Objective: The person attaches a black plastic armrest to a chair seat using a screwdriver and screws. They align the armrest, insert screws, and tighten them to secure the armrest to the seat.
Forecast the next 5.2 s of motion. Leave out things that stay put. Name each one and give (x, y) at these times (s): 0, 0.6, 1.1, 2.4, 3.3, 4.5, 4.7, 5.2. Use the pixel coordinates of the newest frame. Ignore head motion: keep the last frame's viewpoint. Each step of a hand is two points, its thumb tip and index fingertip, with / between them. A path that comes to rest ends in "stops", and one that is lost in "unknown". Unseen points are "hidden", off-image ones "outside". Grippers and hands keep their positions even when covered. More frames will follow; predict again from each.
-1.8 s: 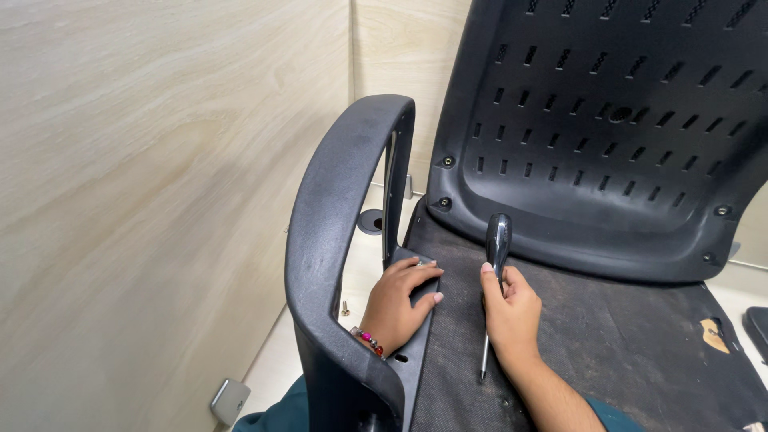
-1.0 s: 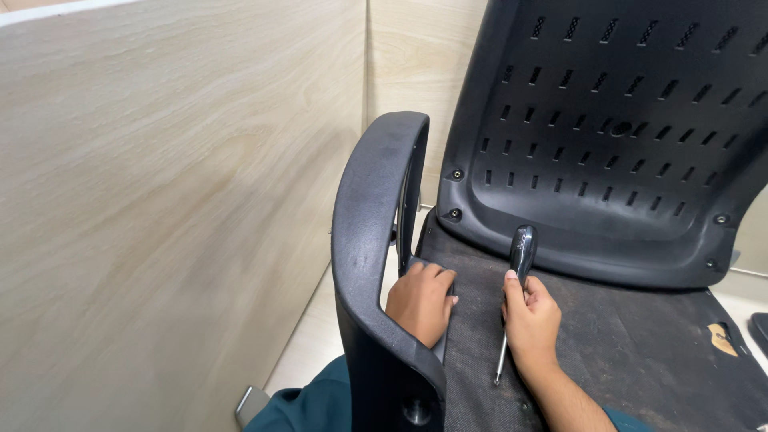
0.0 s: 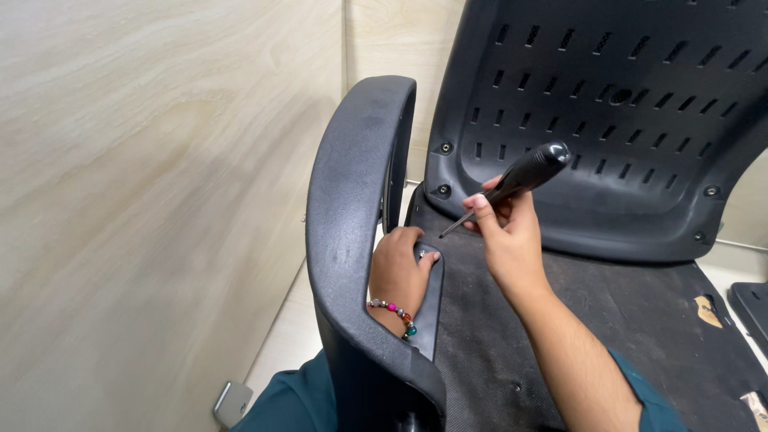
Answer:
black-handled screwdriver: (510, 186) (470, 193) (440, 193) (453, 191) (473, 194) (488, 213) (490, 209) (482, 202)
black plastic armrest: (340, 246) (327, 261) (330, 264) (352, 250) (346, 258) (328, 264) (329, 266) (326, 259)
left hand: (437, 254)/(418, 235) (438, 266)/(415, 240) (436, 266)/(416, 243) (430, 237)/(436, 227) (437, 245)/(436, 239) stops
right hand: (479, 197)/(488, 185) (447, 213)/(453, 199) (417, 220)/(436, 197) (421, 198)/(437, 201) (436, 199)/(450, 210) (451, 207)/(454, 223) (451, 204)/(453, 222) (444, 200)/(455, 215)

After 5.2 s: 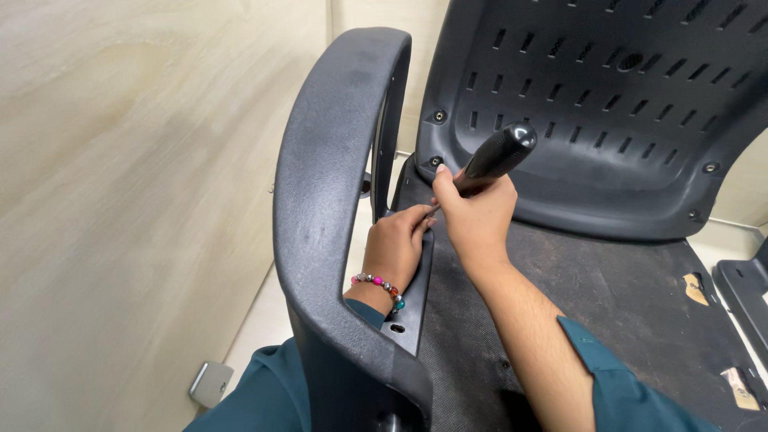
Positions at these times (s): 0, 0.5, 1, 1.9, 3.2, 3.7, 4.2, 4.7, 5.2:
black-handled screwdriver: (480, 172) (445, 145) (430, 141) (434, 142) (543, 239) (519, 252) (497, 250) (500, 244) (494, 222)
black plastic armrest: (312, 228) (321, 220) (326, 229) (316, 224) (325, 220) (322, 226) (333, 245) stops
left hand: (430, 217)/(430, 209) (425, 210)/(427, 207) (423, 209)/(423, 198) (423, 221)/(430, 194) (426, 222)/(422, 221) (408, 240)/(414, 233) (320, 287)/(316, 260) (337, 288)/(343, 272) (363, 280)/(376, 249)
right hand: (440, 168)/(451, 184) (432, 177)/(417, 160) (407, 170)/(429, 157) (421, 177)/(422, 153) (543, 211)/(526, 227) (509, 228)/(494, 246) (479, 234)/(475, 256) (479, 231)/(477, 253) (477, 231)/(481, 250)

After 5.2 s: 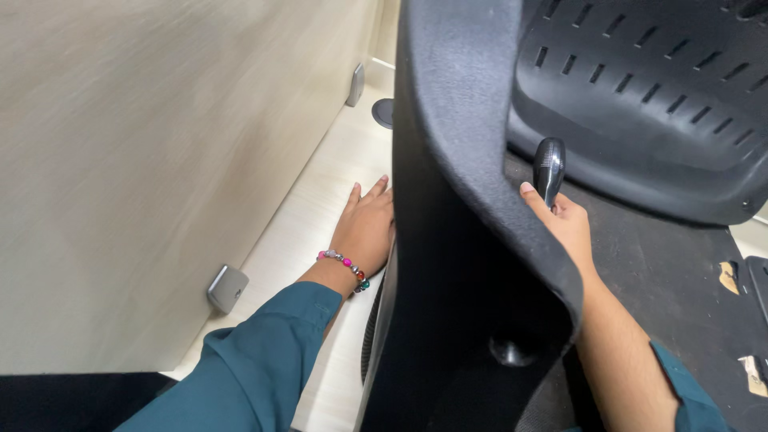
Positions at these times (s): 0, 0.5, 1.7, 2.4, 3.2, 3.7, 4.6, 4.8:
black-handled screwdriver: (547, 182) (562, 164) (554, 207) (553, 209) (554, 212) (534, 231) (543, 254) (543, 254)
silver screw: hidden (385, 195) hidden hidden hidden (452, 243) (456, 263) (448, 259)
left hand: (391, 221)/(410, 191) (376, 204)/(380, 195) (434, 199)/(436, 185) (442, 235)/(449, 223) (425, 246)/(432, 231) (459, 238)/(472, 218) (448, 253)/(448, 237) (399, 211)/(400, 215)
right hand: (526, 189)/(524, 212) (529, 190)/(526, 214) (535, 192)/(527, 215) (532, 195)/(525, 218) (533, 197)/(526, 216) (516, 236)/(541, 239) (461, 274)/(451, 239) (449, 273)/(436, 252)

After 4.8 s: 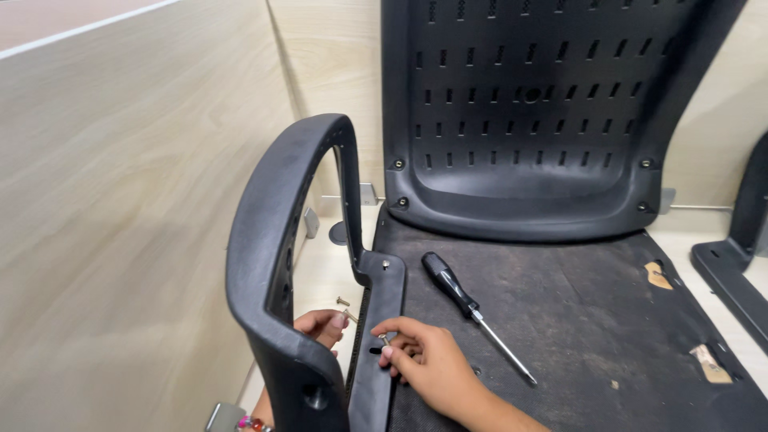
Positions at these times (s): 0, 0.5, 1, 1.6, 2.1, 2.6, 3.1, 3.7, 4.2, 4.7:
black plastic armrest: (256, 270) (259, 275) (241, 280) (228, 294) (225, 287) (215, 286) (243, 293) (216, 292) stops
silver screw: (385, 341) (382, 331) (386, 332) (370, 393) (386, 393) (371, 402) (365, 392) outside outside outside
left hand: (341, 315)/(346, 317) (371, 357)/(366, 348) (361, 359)/(345, 333) (359, 362)/(344, 333) (367, 371)/(338, 343) (363, 359)/(363, 331) (364, 357)/(368, 339) (308, 406)/(309, 388) outside outside
right hand: (388, 352)/(375, 338) (379, 340)/(373, 325) (382, 340)/(377, 328) (370, 398)/(358, 385) (389, 386)/(383, 375) (372, 395)/(374, 387) (365, 384)/(366, 375) outside outside/(342, 428) outside

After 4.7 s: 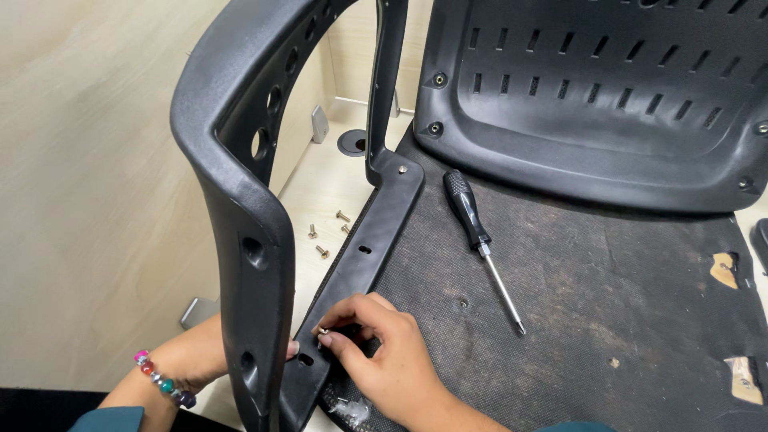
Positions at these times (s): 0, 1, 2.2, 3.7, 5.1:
black-handled screwdriver: (480, 240) (480, 240) (480, 240) (452, 220) (341, 270)
black plastic armrest: (216, 156) (228, 154) (232, 149) (222, 149) (224, 157)
silver screw: (322, 334) (320, 341) hidden (309, 354) hidden
left hand: (294, 348)/(285, 345) (331, 352)/(330, 346) (334, 349)/(327, 340) (304, 354)/(323, 343) (300, 349)/(301, 340)
right hand: (326, 340)/(325, 328) (324, 349)/(321, 336) (318, 371)/(317, 355) (438, 266)/(434, 271) (321, 336)/(313, 333)

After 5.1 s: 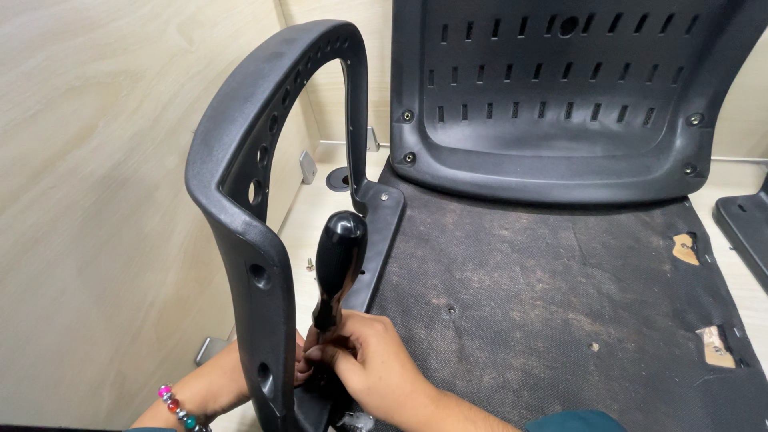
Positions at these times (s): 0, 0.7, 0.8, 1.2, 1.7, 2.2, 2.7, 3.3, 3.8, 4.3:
black-handled screwdriver: (332, 288) (351, 274) (336, 279) (318, 290) (319, 288) (315, 298) (314, 303) (321, 304) (309, 296) (377, 290)
black plastic armrest: (218, 202) (220, 196) (223, 197) (225, 197) (223, 198) (206, 198) (206, 207) (200, 197) (194, 188) (216, 185)
left hand: (305, 369)/(305, 362) (308, 389)/(313, 362) (309, 381)/(310, 361) (308, 370)/(317, 352) (317, 382)/(326, 354) (303, 367)/(313, 328) (314, 391)/(333, 348) (326, 380)/(323, 368) (317, 384)/(325, 351) (316, 389)/(322, 369)
right hand: (321, 350)/(313, 348) (322, 337)/(318, 338) (314, 342)/(313, 342) (314, 347)/(303, 342) (308, 351)/(311, 340) (307, 357)/(286, 327) (310, 355)/(301, 346) (305, 360)/(302, 315) (316, 348)/(320, 319) (337, 327)/(354, 299)

